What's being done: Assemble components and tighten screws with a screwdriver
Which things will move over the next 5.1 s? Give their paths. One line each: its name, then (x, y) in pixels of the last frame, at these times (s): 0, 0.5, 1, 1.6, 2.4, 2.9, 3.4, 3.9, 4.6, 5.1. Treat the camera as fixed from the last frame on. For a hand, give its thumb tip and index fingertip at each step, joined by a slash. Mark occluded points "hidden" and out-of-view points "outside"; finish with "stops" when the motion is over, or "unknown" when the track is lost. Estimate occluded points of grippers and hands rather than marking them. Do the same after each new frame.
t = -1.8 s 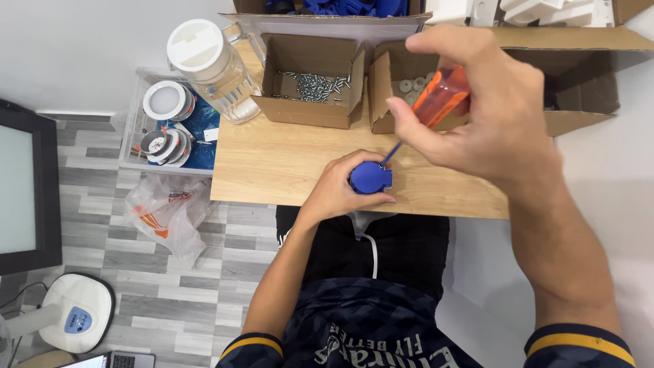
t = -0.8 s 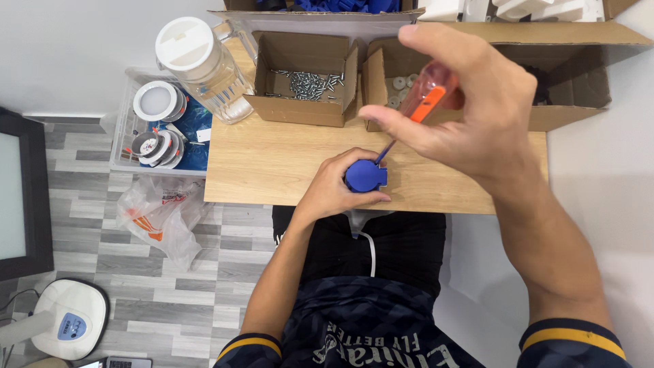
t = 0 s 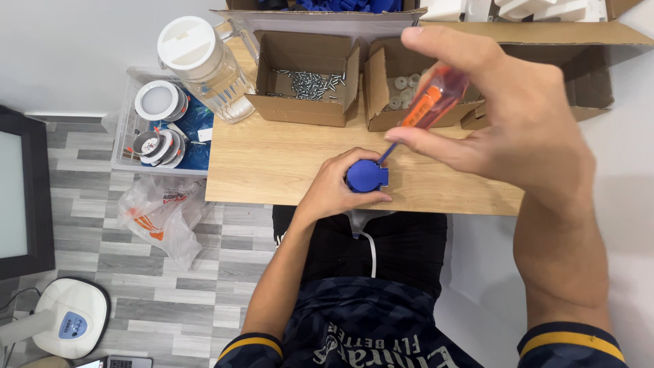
orange-handled screwdriver: (422, 110) (413, 116) (416, 107) (401, 118) (413, 115) (409, 116) (405, 115) (408, 121) (405, 113) (407, 128)
right hand: (390, 127)/(417, 42) (355, 133)/(406, 65) (393, 129)/(408, 54) (359, 124)/(384, 64) (368, 107)/(401, 60) (405, 132)/(391, 63) (382, 129)/(390, 66) (374, 101)/(408, 70) (386, 144)/(413, 55) (382, 136)/(413, 87)

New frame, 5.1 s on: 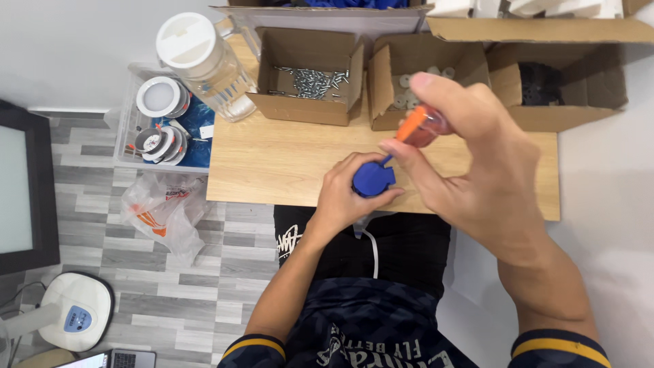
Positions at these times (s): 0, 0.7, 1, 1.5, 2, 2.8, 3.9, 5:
orange-handled screwdriver: (413, 131) (424, 65) (380, 62) (398, 61) (440, 93) (470, 154) (477, 191) (529, 148)
blue-lidded socket with white base: (372, 180) (374, 182) (375, 183) (375, 182) (373, 180) (373, 180) (373, 180) (389, 182)
small metal screw: hidden hidden hidden (320, 64) (335, 67) (332, 130) (333, 177) (424, 186)
left hand: (403, 193)/(384, 158) (400, 197)/(379, 161) (401, 201)/(378, 164) (401, 199)/(378, 163) (345, 146)/(333, 135) (335, 129)/(337, 120) (338, 169)/(336, 168) (399, 204)/(409, 160)
right hand: (387, 139)/(421, 88) (412, 64)/(429, 40) (372, 67)/(409, 41) (388, 65)/(443, 33) (451, 96)/(520, 90) (501, 162)/(584, 152) (507, 208)/(596, 188) (510, 155)/(653, 84)

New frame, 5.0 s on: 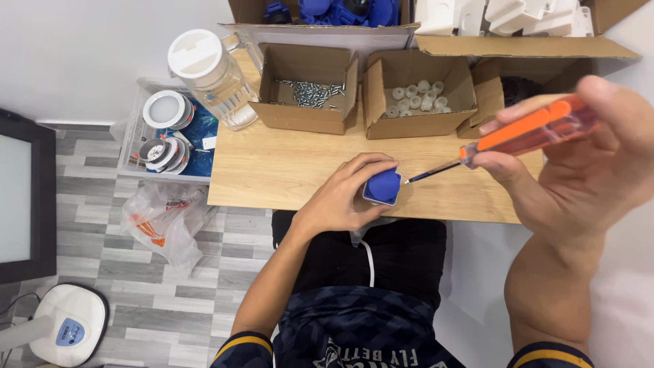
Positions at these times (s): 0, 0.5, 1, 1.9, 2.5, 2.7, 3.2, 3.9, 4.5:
orange-handled screwdriver: (496, 145) (464, 134) (451, 114) (440, 128) (446, 129) (441, 135) (450, 122) (438, 132) (443, 126)
small metal screw: (406, 182) (402, 169) stops
right hand: (482, 153)/(588, 86) (443, 144)/(515, 93) (436, 138)/(482, 52) (440, 144)/(453, 73) (396, 118)/(475, 74) (387, 137)/(454, 86) (441, 135)/(464, 65) (408, 126)/(434, 79) (405, 134)/(451, 72)

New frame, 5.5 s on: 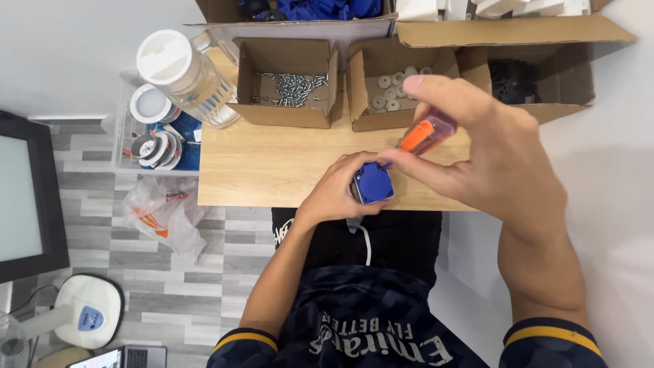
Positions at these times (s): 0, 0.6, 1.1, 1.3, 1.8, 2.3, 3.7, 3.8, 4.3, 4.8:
orange-handled screwdriver: (416, 140) (415, 141) (415, 133) (405, 127) (409, 135) (417, 158) (449, 147) (429, 130) (342, 81) (357, 86)
blue-lidded socket with white base: (372, 184) (369, 188) (372, 186) (372, 183) (371, 183) (372, 183) (367, 182) (364, 173) (359, 164) (359, 164)
left hand: (385, 207)/(385, 162) (382, 205)/(386, 166) (388, 208)/(384, 166) (385, 206)/(381, 166) (385, 207)/(381, 167) (386, 206)/(383, 167) (385, 189)/(364, 155) (384, 181)/(360, 143) (376, 175)/(362, 142) (376, 177)/(362, 144)
right hand: (380, 153)/(418, 88) (377, 150)/(409, 99) (391, 157)/(423, 85) (378, 129)/(414, 68) (365, 110)/(421, 77) (416, 164)/(426, 110) (477, 173)/(558, 124) (437, 160)/(522, 130) (339, 91)/(373, 70) (361, 96)/(403, 76)

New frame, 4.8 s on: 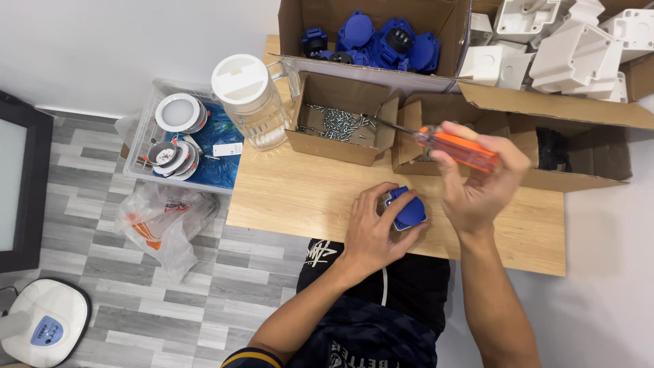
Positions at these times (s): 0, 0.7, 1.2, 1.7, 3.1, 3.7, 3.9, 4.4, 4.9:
orange-handled screwdriver: (434, 140) (501, 246) (476, 275) (469, 285) (374, 290) (367, 227) (396, 213) (422, 219) (417, 209)
small metal screw: (366, 116) (378, 193) (370, 245) (364, 259) hidden (417, 284) (419, 261) (423, 259) (427, 263)
left hand: (423, 225)/(415, 191) (361, 215)/(354, 191) (371, 252)/(378, 241) (360, 266)/(359, 259) (376, 309)/(383, 268) (388, 233)/(360, 176) (410, 217)/(400, 173) (432, 227)/(448, 185) (446, 208)/(422, 192)
right hand: (436, 149)/(485, 139) (545, 266)/(579, 265) (515, 293)/(544, 287) (505, 309)/(539, 296) (365, 302)/(387, 256) (394, 233)/(403, 190) stops

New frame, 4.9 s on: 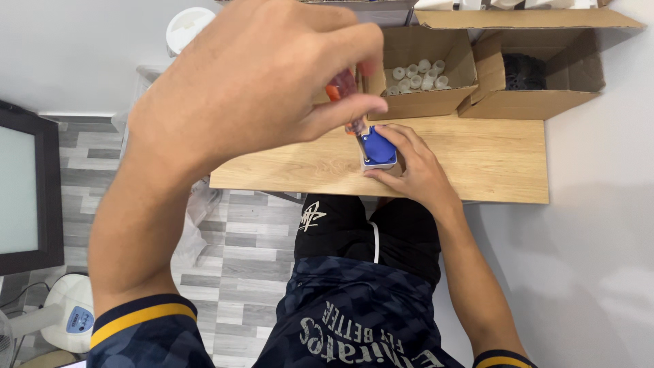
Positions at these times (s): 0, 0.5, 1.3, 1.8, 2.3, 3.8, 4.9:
orange-handled screwdriver: (349, 106) (364, 132) (371, 136) (358, 124) (367, 132) (376, 103) (369, 118)
left hand: (379, 103)/(349, 85) (326, 139)/(392, 150) (322, 114)/(352, 153) (398, 77)/(338, 81) (309, 104)/(357, 127) (426, 101)/(392, 55) (416, 147)/(380, 84)

